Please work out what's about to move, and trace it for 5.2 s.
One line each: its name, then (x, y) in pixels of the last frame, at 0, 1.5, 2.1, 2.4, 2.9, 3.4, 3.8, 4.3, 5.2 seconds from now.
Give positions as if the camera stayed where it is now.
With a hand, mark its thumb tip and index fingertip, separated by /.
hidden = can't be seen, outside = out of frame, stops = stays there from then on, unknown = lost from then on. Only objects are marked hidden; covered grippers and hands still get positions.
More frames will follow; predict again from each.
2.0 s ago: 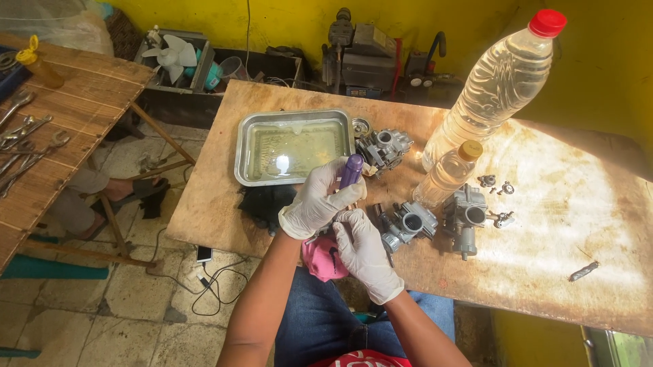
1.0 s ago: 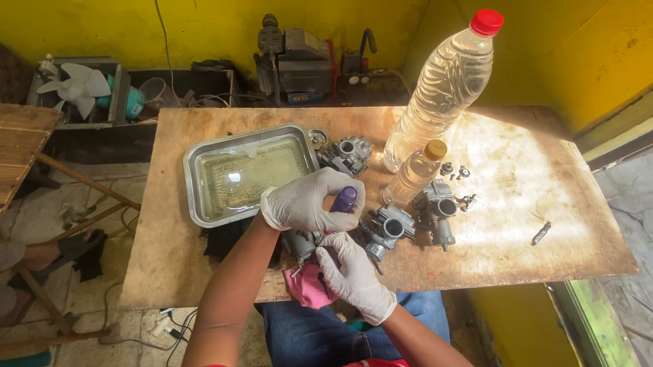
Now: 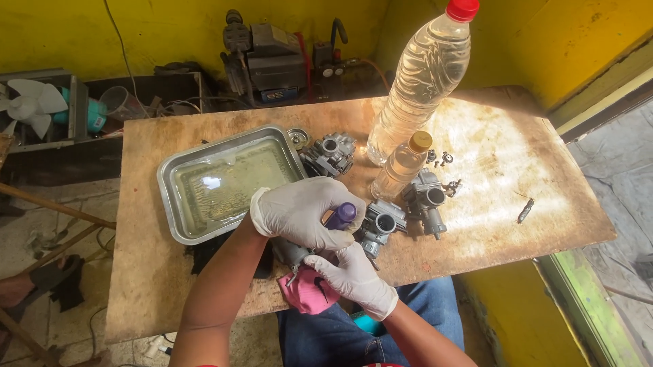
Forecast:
purple-handled screwdriver: (341, 217) (324, 205) (319, 204) (320, 199) (276, 181) (276, 183) (264, 182) (268, 183) (293, 157)
dark gray carburetor float bowl: (292, 253) (292, 253) (292, 253) (292, 253) (292, 253) (293, 246) (333, 213) (332, 211) (350, 185)
left hand: (346, 236)/(339, 231) (345, 229)/(336, 225) (347, 226)/(333, 222) (352, 222)/(331, 218) (322, 186)/(306, 196) (319, 189)/(303, 198) (313, 186)/(296, 197) (317, 188)/(298, 200) (320, 158)/(297, 169)
right hand: (307, 256)/(303, 248) (314, 252)/(311, 259) (313, 248)/(306, 256) (315, 250)/(308, 247) (293, 280)/(279, 225) (282, 278)/(271, 222) (314, 235)/(322, 187) (315, 231)/(320, 189) (372, 174)/(338, 174)

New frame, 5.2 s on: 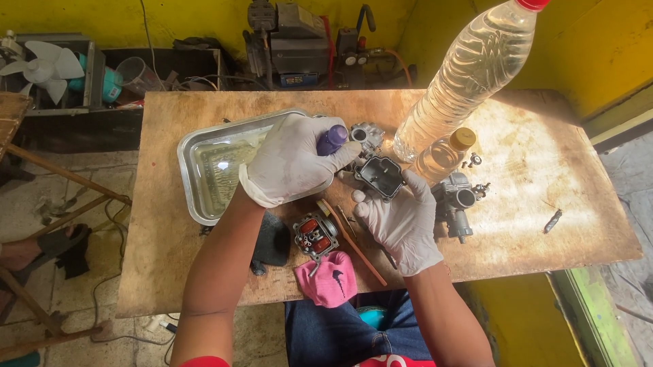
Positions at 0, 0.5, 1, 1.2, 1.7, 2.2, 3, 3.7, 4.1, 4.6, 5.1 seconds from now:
purple-handled screwdriver: (332, 141) (341, 141) (345, 150) (345, 152) (343, 148) (345, 160) (347, 159) (343, 151) (328, 141) (332, 147) (346, 161)
dark gray carburetor float bowl: (380, 176) (374, 178) (369, 180) (368, 184) (365, 186) (363, 187) (364, 181) (359, 172) (350, 162) (353, 167) (369, 188)
left hand: (360, 144)/(334, 154) (369, 162)/(350, 151) (356, 166)/(344, 164) (359, 170)/(351, 163) (356, 157)/(343, 163) (354, 178)/(338, 174) (350, 173)/(334, 175) (347, 164)/(335, 171) (338, 155)/(322, 160) (339, 160)/(327, 166) (351, 176)/(347, 182)
right hand: (407, 167)/(370, 163) (403, 169)/(360, 163) (394, 174)/(355, 164) (387, 180)/(355, 167) (384, 186)/(355, 173) (388, 176)/(347, 170) (373, 196)/(359, 180) (384, 181)/(357, 172) (349, 216)/(331, 198) (344, 222)/(328, 203) (364, 183)/(356, 166)

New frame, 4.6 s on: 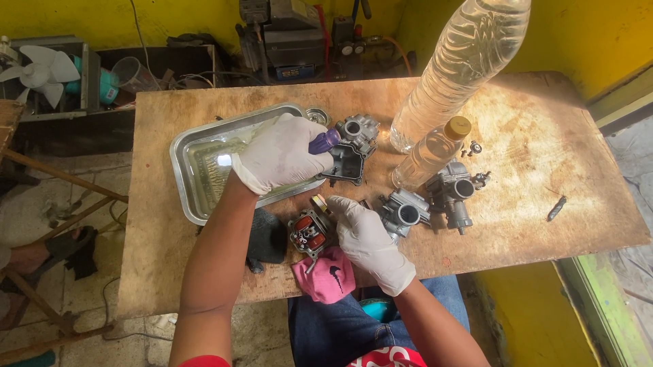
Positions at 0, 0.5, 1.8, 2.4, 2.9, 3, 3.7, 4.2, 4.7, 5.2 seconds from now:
purple-handled screwdriver: (322, 143) (337, 157) (344, 184) (353, 210) (352, 208) (350, 207) (337, 167) (354, 184) (372, 205) (359, 190)
dark gray carburetor float bowl: (345, 163) (361, 184) (365, 213) (372, 235) (374, 233) (373, 233) (378, 201) (373, 190) (393, 212) (384, 201)
left hand: (330, 157)/(318, 162) (343, 172)/(338, 179) (354, 196)/(378, 171) (360, 221)/(391, 195) (364, 215)/(388, 199) (360, 219)/(383, 203) (370, 191)/(373, 147) (371, 225)/(380, 168) (388, 243)/(407, 185) (394, 236)/(414, 173)
right hand: (340, 218)/(323, 199) (357, 178)/(350, 161) (350, 198)/(335, 190) (359, 211)/(341, 202) (363, 190)/(350, 186) (365, 186)/(352, 184) (388, 168)/(370, 169) (390, 168)/(379, 166) (419, 164)/(385, 154) (413, 183)/(395, 166)

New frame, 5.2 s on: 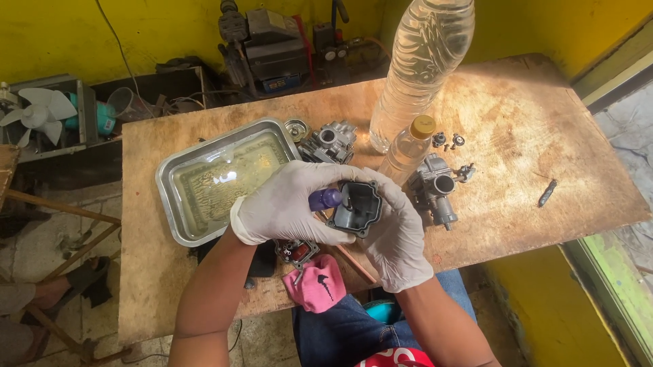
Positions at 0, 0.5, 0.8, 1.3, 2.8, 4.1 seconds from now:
purple-handled screwdriver: (323, 200) (322, 194) (321, 199) (314, 194) (306, 181) (310, 178)
dark gray carburetor float bowl: (356, 207) (355, 201) (353, 207) (348, 204) (349, 185) (359, 174)
left hand: (362, 242)/(376, 178) (358, 231)/(374, 165) (353, 235)/(374, 173) (348, 238)/(369, 175) (333, 237)/(351, 153) (347, 206)/(342, 179)
right hand: (386, 185)/(369, 170) (369, 174)/(369, 169) (367, 184)/(369, 181) (367, 185)/(371, 182) (349, 211)/(360, 159) (388, 166)/(382, 160)

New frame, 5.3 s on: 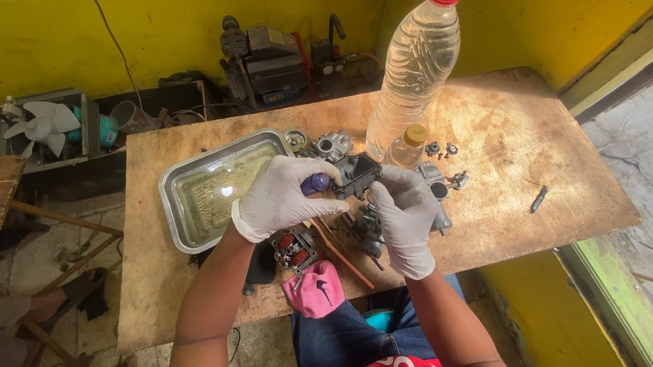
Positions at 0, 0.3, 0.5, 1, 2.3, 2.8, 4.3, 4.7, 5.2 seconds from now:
purple-handled screwdriver: (314, 185) (313, 184) (313, 184) (314, 182) (314, 184) (312, 182) (286, 171) (284, 172) (291, 176)
dark gray carburetor float bowl: (356, 174) (355, 174) (355, 172) (354, 172) (353, 172) (350, 171) (325, 155) (325, 161) (330, 179)
left hand: (344, 205)/(338, 187) (342, 204)/(338, 186) (342, 202)/(338, 186) (341, 203)/(338, 184) (339, 204)/(337, 185) (338, 203)/(334, 185) (317, 188)/(310, 166) (316, 195)/(311, 169) (322, 191)/(315, 174)
right hand: (363, 177)/(376, 165) (369, 175)/(377, 166) (364, 167)/(376, 155) (373, 175)/(379, 166) (367, 178)/(374, 171) (369, 177)/(371, 171) (317, 240)/(321, 234) (338, 192)/(379, 138) (324, 197)/(345, 150)

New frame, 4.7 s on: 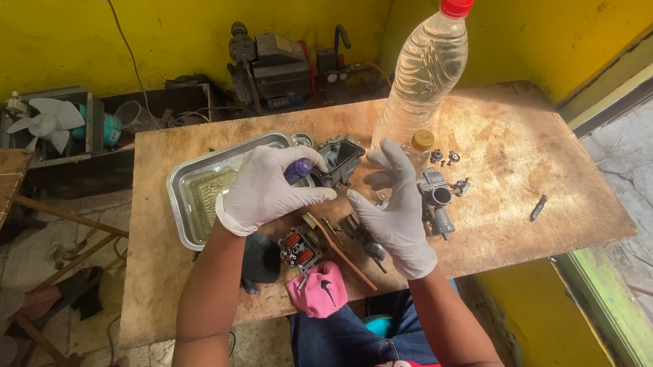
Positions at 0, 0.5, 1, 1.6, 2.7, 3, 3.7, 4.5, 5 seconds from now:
purple-handled screwdriver: (298, 170) (304, 175) (297, 175) (302, 182) (302, 185) (305, 191) (307, 193) (307, 193) (301, 187)
dark gray carburetor float bowl: (338, 161) (341, 179) (343, 180) (357, 185) (348, 189) (352, 192) (350, 194) (349, 193) (349, 184)
left hand: (327, 193)/(324, 169) (334, 190)/(328, 174) (334, 184)/(342, 176) (330, 189)/(340, 179) (328, 199)/(343, 190) (332, 209)/(344, 207) (331, 212)/(335, 216) (319, 208)/(337, 204) (317, 200)/(333, 192)
right hand: (347, 193)/(389, 142) (334, 197)/(356, 152) (350, 192)/(357, 172) (362, 180)/(357, 209) (359, 200)/(349, 180) (355, 204)/(344, 164) (347, 211)/(346, 160) (356, 211)/(370, 163) (346, 197)/(362, 177)

